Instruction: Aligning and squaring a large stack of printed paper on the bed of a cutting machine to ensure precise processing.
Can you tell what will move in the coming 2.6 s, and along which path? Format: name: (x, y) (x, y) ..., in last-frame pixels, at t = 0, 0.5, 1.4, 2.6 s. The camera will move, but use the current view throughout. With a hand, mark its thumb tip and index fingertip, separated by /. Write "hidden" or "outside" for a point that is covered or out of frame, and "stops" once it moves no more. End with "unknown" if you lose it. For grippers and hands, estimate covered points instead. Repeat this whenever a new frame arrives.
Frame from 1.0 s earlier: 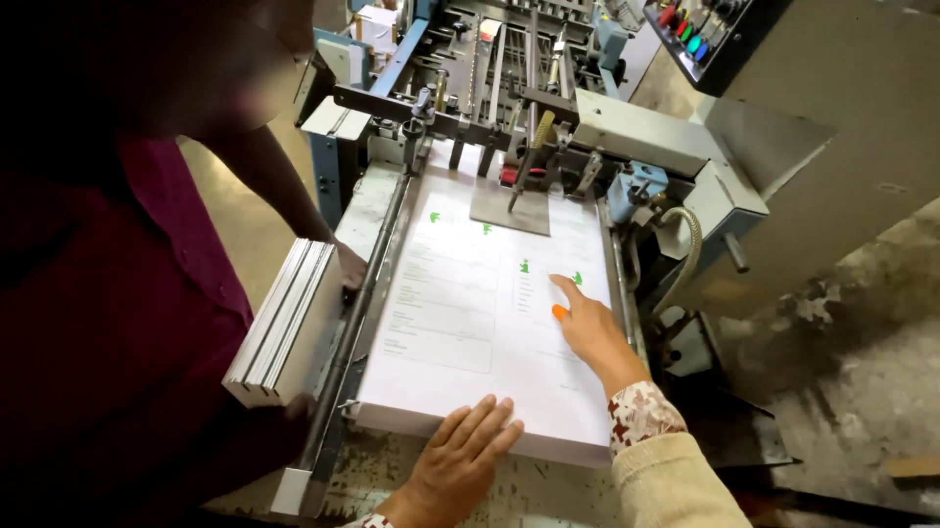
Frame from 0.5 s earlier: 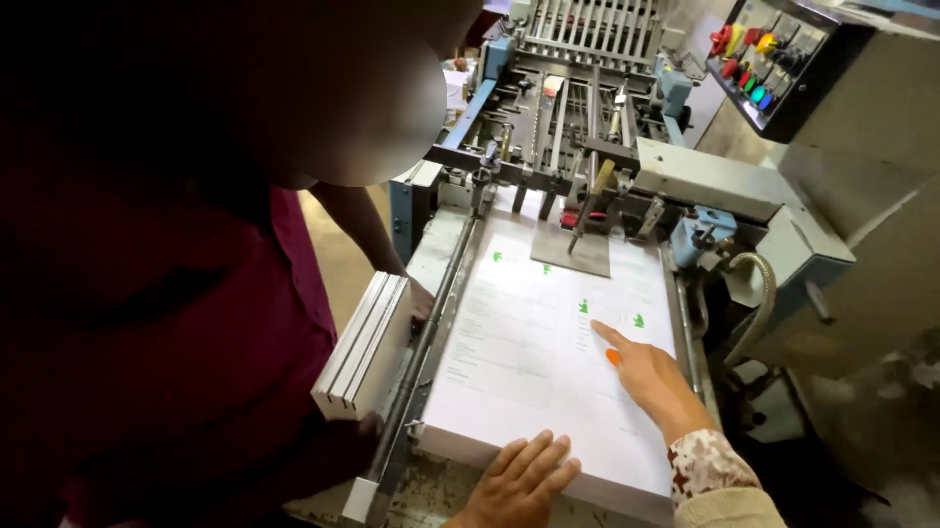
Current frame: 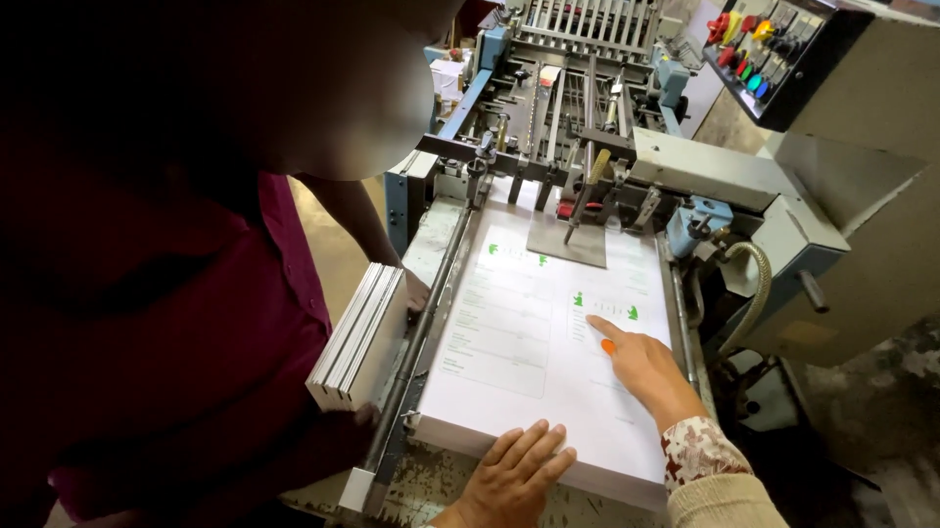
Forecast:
right hand: (637, 350)/(592, 317) (623, 345)/(607, 299) (623, 345)/(620, 299) (621, 323)/(605, 293)

